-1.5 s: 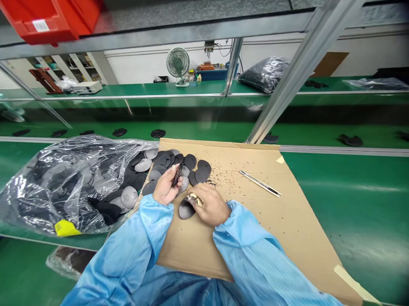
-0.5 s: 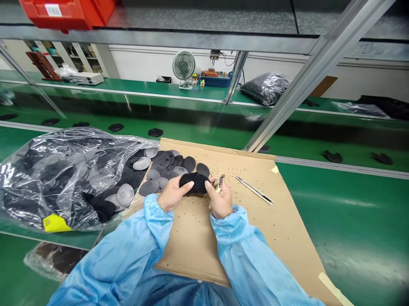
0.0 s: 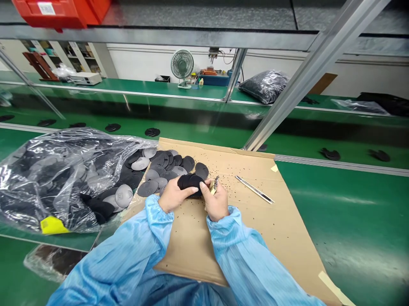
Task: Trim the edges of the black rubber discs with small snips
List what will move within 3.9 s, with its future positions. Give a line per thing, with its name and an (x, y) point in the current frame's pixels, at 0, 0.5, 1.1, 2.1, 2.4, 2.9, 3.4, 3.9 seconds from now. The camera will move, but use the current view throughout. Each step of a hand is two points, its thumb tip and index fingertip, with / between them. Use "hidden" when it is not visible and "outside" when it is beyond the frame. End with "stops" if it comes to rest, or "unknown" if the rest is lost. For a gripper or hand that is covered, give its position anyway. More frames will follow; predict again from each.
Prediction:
small metal snips: (215, 185) (212, 183) (213, 186) (227, 182) (227, 180) stops
black rubber disc: (187, 182) (187, 183) (186, 181) (180, 169) (179, 130) (174, 134) stops
black rubber disc: (197, 184) (195, 185) (192, 184) (188, 175) hidden hidden hidden hidden
left hand: (196, 188)/(195, 180) (194, 187)/(194, 183) (192, 182)/(191, 176) (188, 170)/(184, 163) (186, 136)/(186, 125) (178, 176)/(177, 169) (170, 270)/(166, 239) (183, 235)/(174, 218)
right hand: (201, 183)/(204, 185) (198, 186)/(201, 181) (199, 184)/(199, 180) (215, 177)/(215, 174) (219, 175)/(219, 173) stops

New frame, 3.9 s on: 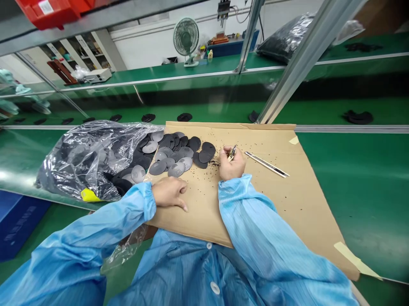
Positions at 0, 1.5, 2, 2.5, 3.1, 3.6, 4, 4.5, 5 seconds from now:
small metal snips: (232, 153) hidden hidden (226, 104) (213, 151) (216, 157) (209, 158) (209, 159) (213, 158)
black rubber disc: (254, 116) hidden hidden hidden (190, 148) (183, 148) (187, 147) (187, 147) (186, 144)
left hand: (191, 205)/(182, 192) (219, 169)/(216, 170) unknown

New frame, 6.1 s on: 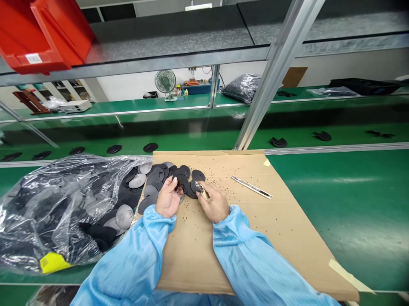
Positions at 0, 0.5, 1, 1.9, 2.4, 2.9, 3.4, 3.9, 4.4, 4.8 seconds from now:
small metal snips: (202, 190) (198, 194) (193, 199) (191, 199) (202, 183) (199, 181) (202, 180) (192, 178) (211, 177) (203, 183)
black rubber disc: (178, 182) (180, 184) (178, 191) (180, 194) (178, 177) (176, 180) (178, 180) (175, 180) stops
black rubber disc: (196, 183) (196, 183) (196, 183) (196, 183) (196, 183) (196, 183) (193, 183) (186, 179) (194, 176) (189, 182)
left hand: (179, 178)/(175, 176) (178, 179)/(178, 179) (181, 182)/(183, 179) (184, 183)/(185, 181) (180, 179)/(177, 177) (182, 180)/(177, 179) (178, 178)/(177, 179) (176, 177)/(176, 178) (181, 179)/(180, 177) (186, 183)/(181, 178)
right hand: (199, 192)/(196, 184) (196, 196)/(192, 187) (192, 202)/(187, 192) (199, 203)/(189, 196) (199, 186)/(200, 179) (194, 185)/(200, 180) (198, 183)/(199, 180) (190, 183)/(191, 174) (200, 176)/(203, 176) (191, 184)/(192, 177)

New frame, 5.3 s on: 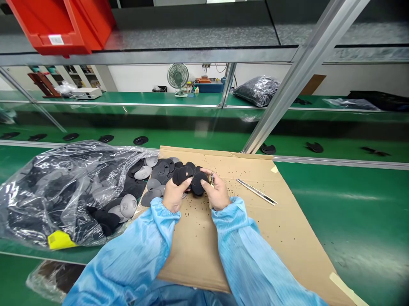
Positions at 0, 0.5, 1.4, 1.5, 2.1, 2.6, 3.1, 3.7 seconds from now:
small metal snips: (212, 181) (205, 186) (209, 181) (209, 181) (208, 183) (203, 188) (209, 184) (233, 179)
black rubber disc: (181, 176) (181, 177) (187, 180) (187, 181) (189, 180) (190, 183) (194, 185) (194, 166)
black rubber disc: (199, 183) (194, 181) (194, 182) (195, 183) (194, 182) (191, 184) (195, 185) (197, 168)
left hand: (192, 178)/(187, 174) (190, 177)/(187, 171) (194, 183)/(193, 177) (195, 184)/(194, 178) (192, 180)/(191, 175) (189, 176)/(194, 180) (192, 178)/(196, 183) (194, 166)/(191, 160)
right hand: (202, 180)/(201, 171) (196, 184)/(196, 174) (196, 180)/(200, 177) (196, 181)/(200, 177) (195, 181)/(197, 178) (196, 185)/(191, 182) (200, 180)/(198, 178) (223, 174)/(226, 175)

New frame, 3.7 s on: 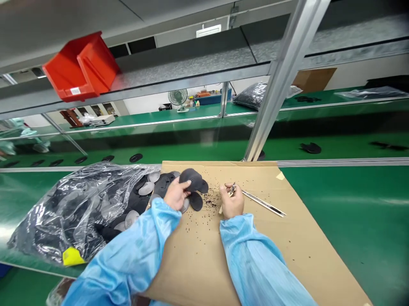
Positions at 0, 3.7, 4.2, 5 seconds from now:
black rubber disc: (190, 179) (165, 151) stops

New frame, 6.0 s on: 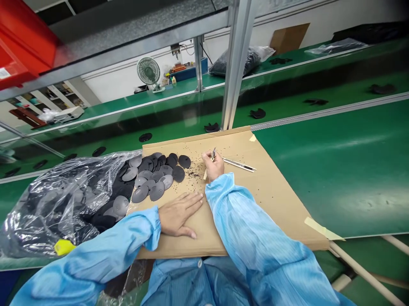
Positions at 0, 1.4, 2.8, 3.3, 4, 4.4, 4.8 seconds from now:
small metal snips: (213, 156) (200, 165) (199, 166) stops
left hand: (196, 239)/(206, 200) (200, 189)/(201, 191) (199, 191)/(192, 169) (199, 190)/(193, 169) (199, 190)/(194, 171) stops
right hand: (203, 153)/(205, 157) (192, 165)/(195, 164) (193, 168)/(194, 165) stops

